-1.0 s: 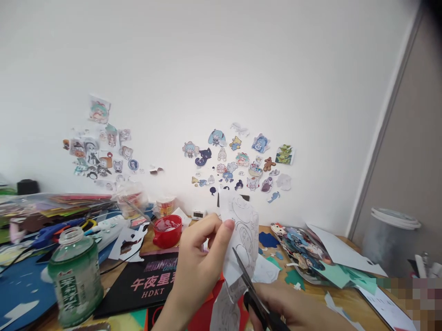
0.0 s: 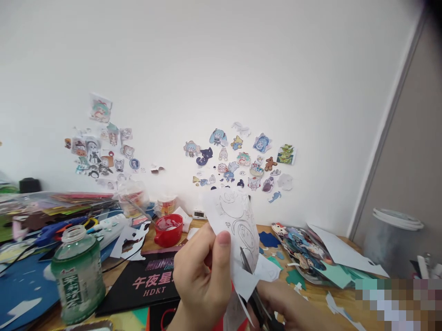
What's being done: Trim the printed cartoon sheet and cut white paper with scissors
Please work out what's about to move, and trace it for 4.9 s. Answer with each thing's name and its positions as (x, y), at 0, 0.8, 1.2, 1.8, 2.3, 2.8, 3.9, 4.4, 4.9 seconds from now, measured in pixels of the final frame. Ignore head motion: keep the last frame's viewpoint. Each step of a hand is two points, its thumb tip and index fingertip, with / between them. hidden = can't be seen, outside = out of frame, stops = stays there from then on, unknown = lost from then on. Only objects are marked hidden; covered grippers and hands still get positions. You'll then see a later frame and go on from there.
black-handled scissors: (253, 290) (264, 282) (263, 277) (261, 271) (316, 227) (281, 245) (280, 237) (273, 255) (277, 248)
printed cartoon line-art sheet: (236, 234) hidden hidden (232, 210) (247, 216) (234, 231) (221, 222) (209, 270) (188, 266)
left hand: (219, 234)/(224, 267) (242, 255)/(246, 284) (237, 255)/(243, 285) (212, 203)/(214, 210) (225, 210)/(228, 213) (219, 214)/(224, 217) (209, 219)/(210, 220) (220, 267)/(220, 256) (232, 263)/(230, 261)
right hand: outside/(263, 329) outside/(239, 322) unknown

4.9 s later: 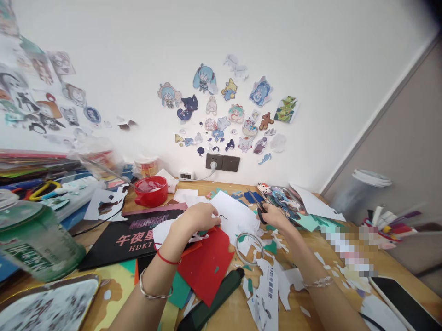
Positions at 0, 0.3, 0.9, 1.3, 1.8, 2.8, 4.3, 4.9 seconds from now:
black-handled scissors: (263, 205) (270, 200) (304, 193) (304, 220) (314, 215) (326, 194) (320, 195) (356, 211)
white paper sheet: (236, 215) (236, 210) (234, 173) (241, 183) (212, 187) (263, 174) (295, 165) (356, 159)
clear tape roll: (249, 248) (251, 254) (238, 292) stops
left hand: (219, 220)/(217, 218) (210, 231)/(208, 236) (251, 216)/(244, 204) (267, 219)/(274, 207) (263, 210)/(262, 226) (252, 202)/(250, 214) (257, 207)/(260, 214) (271, 201)/(267, 208)

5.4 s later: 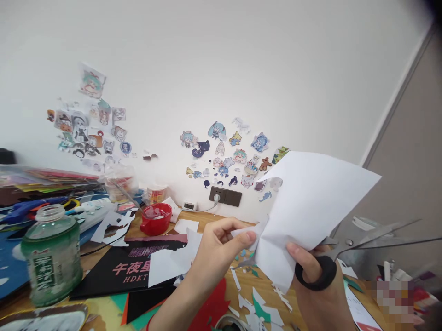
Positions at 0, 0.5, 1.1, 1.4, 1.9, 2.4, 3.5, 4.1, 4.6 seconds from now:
black-handled scissors: (333, 254) (334, 258) (315, 259) (298, 247) (307, 245) (304, 239) (314, 251) (319, 252) (313, 256)
white paper sheet: (311, 207) (308, 214) (288, 215) (279, 205) (294, 194) (281, 195) (289, 208) (290, 208) (285, 205)
left hand: (255, 230)/(254, 239) (249, 230)/(254, 231) (252, 235)/(253, 245) (243, 231)/(247, 240) (250, 227)/(254, 234) (245, 222)/(247, 232) (233, 216)/(235, 224) (226, 210)/(226, 217) (239, 214)/(233, 216)
right hand: (288, 238)/(296, 232) (286, 242)/(291, 239) (273, 247)/(277, 242) (266, 249)/(274, 236) (269, 239)/(272, 245) (272, 235)/(278, 236) (284, 235)/(290, 249) (288, 236)/(295, 251) (280, 237)/(287, 242)

